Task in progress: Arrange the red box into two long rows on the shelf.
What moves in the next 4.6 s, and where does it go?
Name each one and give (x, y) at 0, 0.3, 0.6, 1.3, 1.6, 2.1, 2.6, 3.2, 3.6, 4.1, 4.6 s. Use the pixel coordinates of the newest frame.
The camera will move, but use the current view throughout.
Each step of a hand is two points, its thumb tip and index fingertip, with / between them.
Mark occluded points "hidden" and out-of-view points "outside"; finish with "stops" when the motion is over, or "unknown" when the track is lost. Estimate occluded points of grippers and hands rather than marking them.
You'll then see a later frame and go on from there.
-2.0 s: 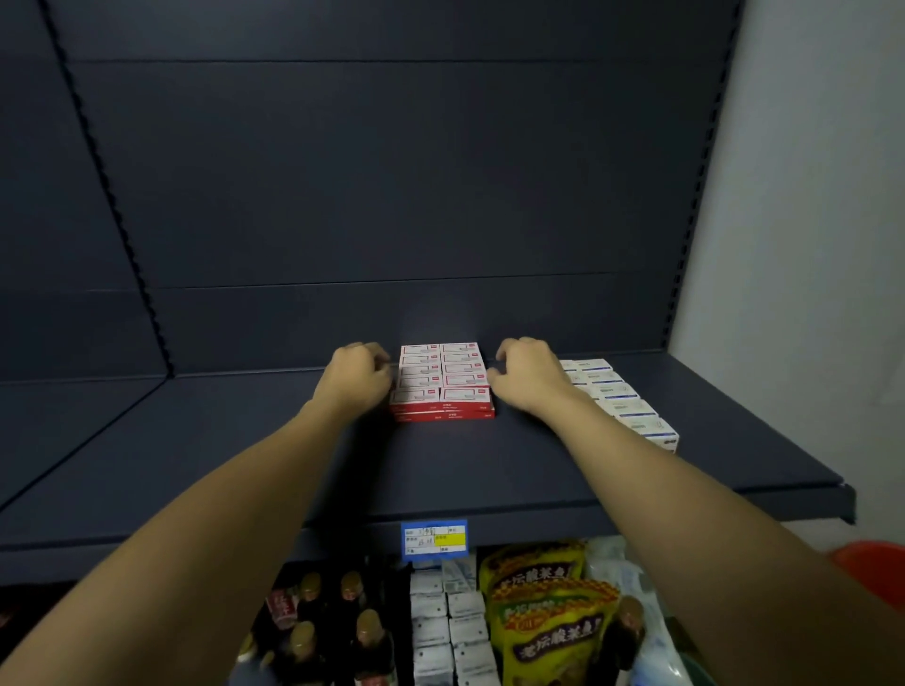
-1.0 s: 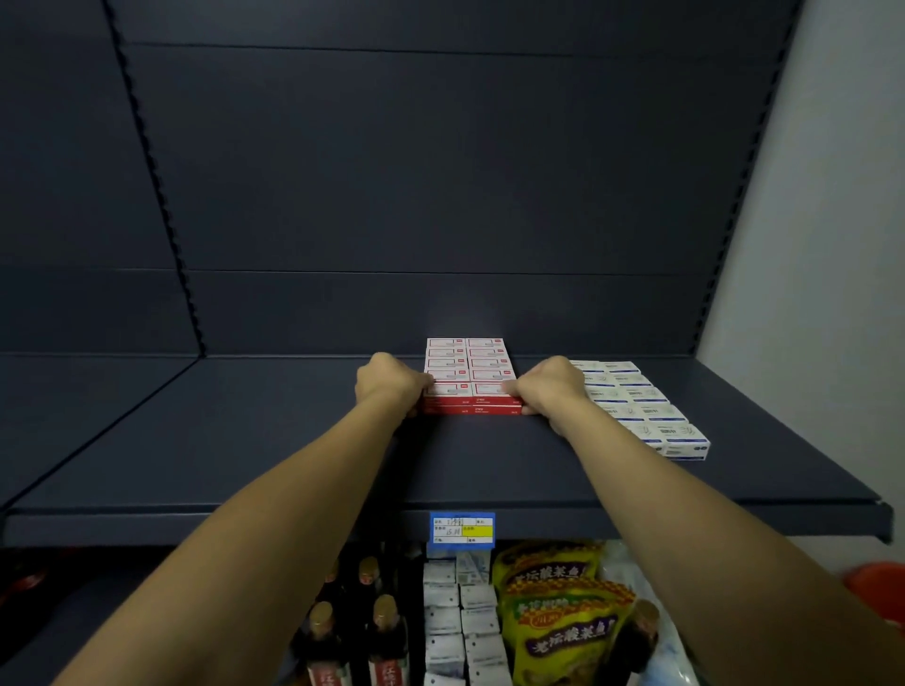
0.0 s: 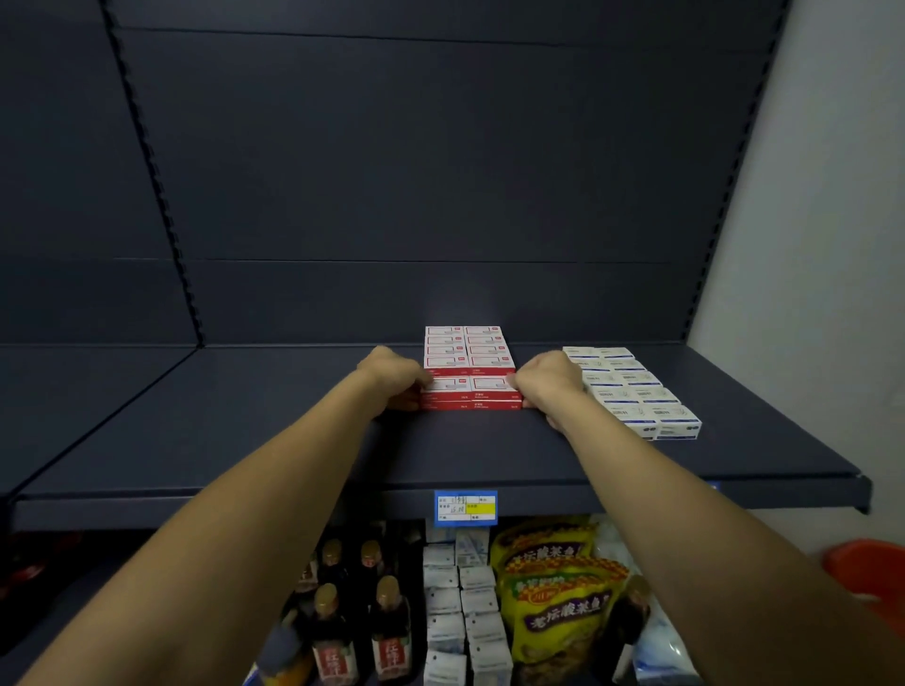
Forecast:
bunch of red and white boxes: (471, 393) (465, 405) (467, 414) (467, 414) (468, 418) (468, 435) stops
left hand: (430, 388)/(421, 385) (421, 394)/(418, 397) (420, 398)/(417, 403) (421, 394)/(417, 404) (423, 398)/(418, 408) (421, 414)/(416, 427) (422, 415)/(415, 428) (399, 343)/(410, 352) (435, 358)/(421, 356) (433, 360)/(422, 362) (430, 370)/(420, 370)
right hand: (512, 379)/(515, 382) (509, 389)/(504, 396) (511, 394)/(509, 400) (507, 393)/(507, 398) (509, 398)/(508, 403) (510, 414)/(512, 416) (512, 418)/(512, 419) (513, 344)/(517, 341) (507, 357)/(515, 357) (499, 359)/(515, 362) (495, 366)/(511, 368)

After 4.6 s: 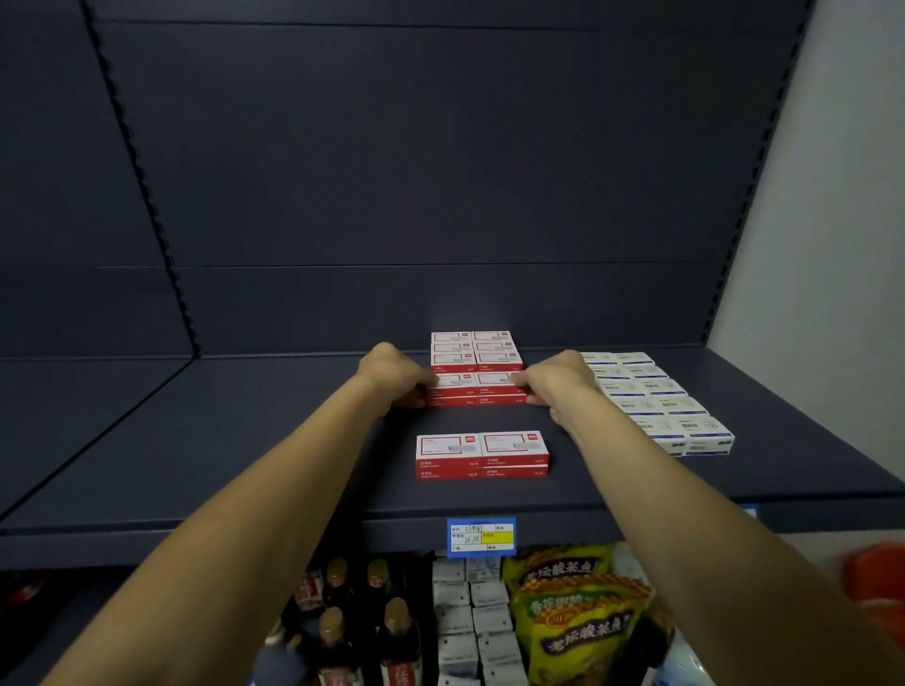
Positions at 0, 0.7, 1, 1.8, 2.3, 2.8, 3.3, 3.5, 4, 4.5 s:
bunch of red and white boxes: (477, 389) (477, 414) (479, 422) stops
bunch of red and white boxes: (475, 361) (475, 361) (475, 361) (475, 361) (475, 361) (475, 366) (474, 372) (474, 380) (477, 397) (478, 404)
left hand: (438, 381)/(427, 381) (433, 409)/(417, 401) (430, 417)/(418, 408) (428, 415)/(424, 417) (405, 360)/(405, 353) (430, 353)/(426, 350) (432, 360)/(433, 357) (430, 371)/(427, 368) (426, 390)/(425, 391) (408, 381)/(425, 391)
right hand: (508, 376)/(524, 378) (517, 406)/(531, 399) (520, 414)/(536, 409) (524, 415)/(534, 419) (530, 370)/(545, 353) (509, 355)/(524, 343) (508, 360)/(520, 352) (509, 369)/(522, 360) (518, 391)/(529, 381) (541, 382)/(534, 388)

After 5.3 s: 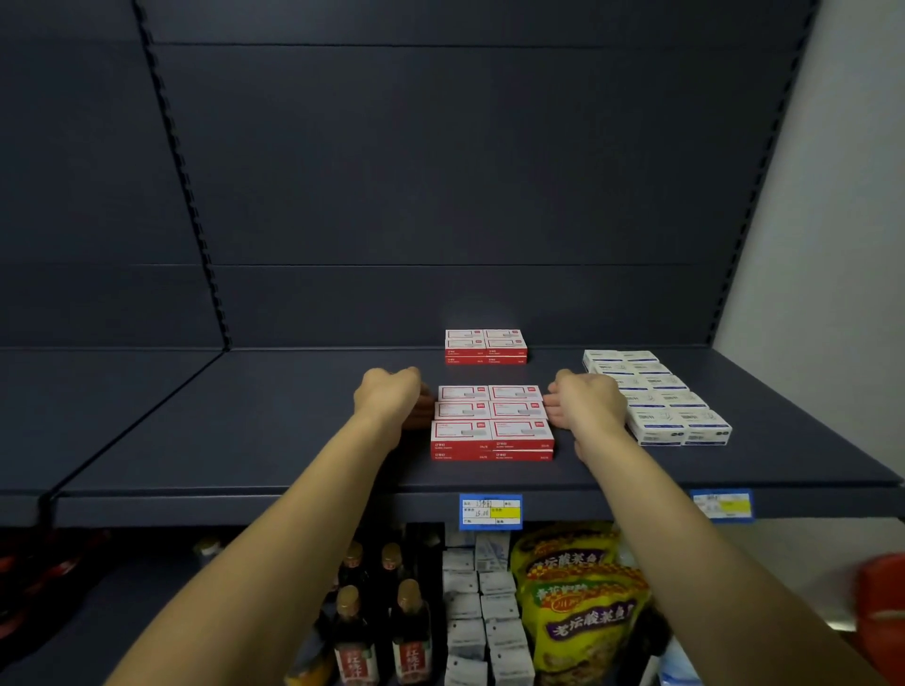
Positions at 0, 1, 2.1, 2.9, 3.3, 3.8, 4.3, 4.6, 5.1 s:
bunch of red and white boxes: (486, 351) (486, 351) (486, 351) (486, 351) (485, 349) (484, 363) (483, 376) stops
left hand: (411, 380)/(424, 396) (414, 398)/(431, 413) (413, 380)/(424, 392) (440, 339)/(446, 339) (448, 339)/(448, 341) (445, 349)/(442, 353) (440, 372)/(438, 375) (427, 357)/(432, 371) (426, 356)/(430, 372)
right hand: (561, 379)/(550, 392) (562, 389)/(551, 407) (560, 366)/(547, 381) (535, 336)/(527, 337) (523, 339)/(520, 340) (520, 351)/(522, 353) (527, 368)/(525, 371) (540, 357)/(535, 379) (539, 355)/(531, 379)

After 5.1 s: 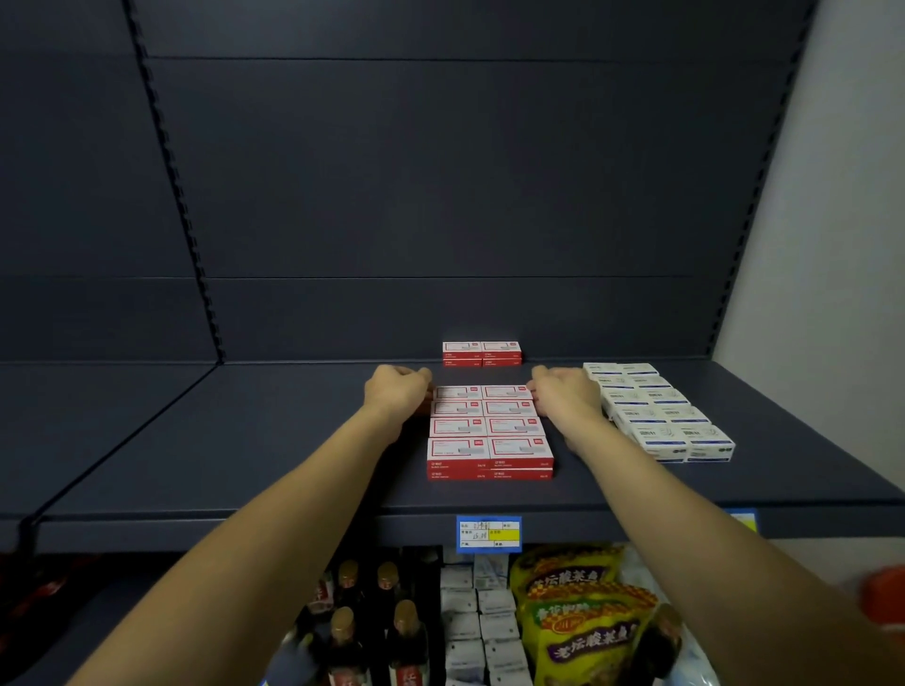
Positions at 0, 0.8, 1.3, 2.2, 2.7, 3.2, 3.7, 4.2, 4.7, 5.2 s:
bunch of red and white boxes: (482, 354) (482, 354) (481, 351) (480, 356) (479, 369) (480, 377) stops
left hand: (422, 370)/(427, 386) (421, 358)/(432, 369) (442, 342)/(440, 346) (439, 347)/(440, 355) (439, 361)/(437, 365) (428, 370)/(430, 376) (425, 355)/(431, 381) (433, 382)/(430, 386) (435, 384)/(433, 383) (424, 413)/(426, 413)
right hand: (538, 369)/(529, 394) (536, 351)/(529, 369) (512, 345)/(517, 349) (517, 352)/(515, 352) (521, 359)/(517, 363) (529, 356)/(525, 384) (533, 341)/(524, 380) (526, 389)/(528, 392) (525, 385)/(530, 391) (553, 407)/(553, 408)

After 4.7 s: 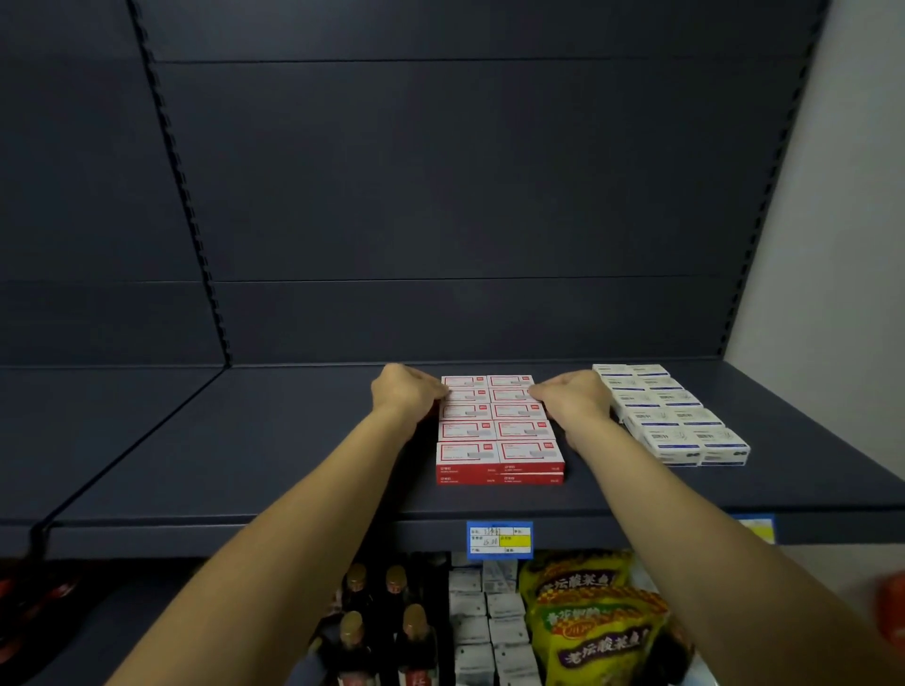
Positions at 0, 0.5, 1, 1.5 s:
left hand: (443, 387)/(441, 386) (433, 417)/(435, 417) (449, 472)/(448, 443) (448, 474)/(444, 445)
right hand: (534, 387)/(539, 394) (563, 411)/(563, 411) (549, 473)/(554, 446) (550, 475)/(554, 454)

